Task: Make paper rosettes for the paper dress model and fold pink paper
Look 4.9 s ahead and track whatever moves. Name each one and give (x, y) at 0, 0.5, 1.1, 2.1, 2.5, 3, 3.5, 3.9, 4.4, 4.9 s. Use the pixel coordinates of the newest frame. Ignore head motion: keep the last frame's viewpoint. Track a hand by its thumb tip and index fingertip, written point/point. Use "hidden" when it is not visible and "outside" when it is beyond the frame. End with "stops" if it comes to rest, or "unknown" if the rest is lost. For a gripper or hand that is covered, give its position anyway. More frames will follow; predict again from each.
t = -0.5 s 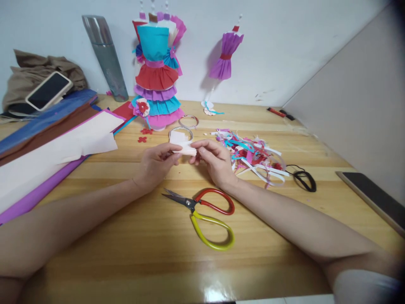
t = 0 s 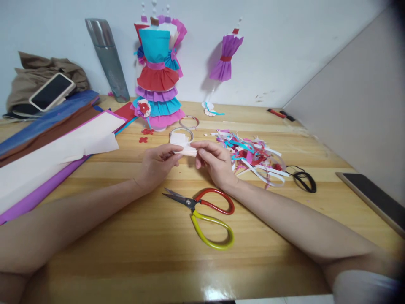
small pale pink folded paper: (188, 150) (187, 149) (187, 150) (183, 155) (183, 158) (182, 156) (188, 155) (189, 156) (189, 156) (184, 155)
left hand: (182, 156)/(183, 151) (182, 153)/(181, 150) (183, 154)/(182, 151) (187, 162)/(186, 153) (188, 162)/(188, 158) (188, 160)/(187, 157) (189, 156)/(187, 158) (190, 159)/(189, 160) (188, 159)/(189, 160) (188, 158)/(184, 158)
right hand: (197, 150)/(189, 147) (195, 150)/(190, 147) (192, 155)/(189, 146) (189, 155)/(187, 156) (187, 155)/(188, 157) (185, 157)/(187, 159) (185, 160)/(187, 156) (188, 159)/(188, 156) stops

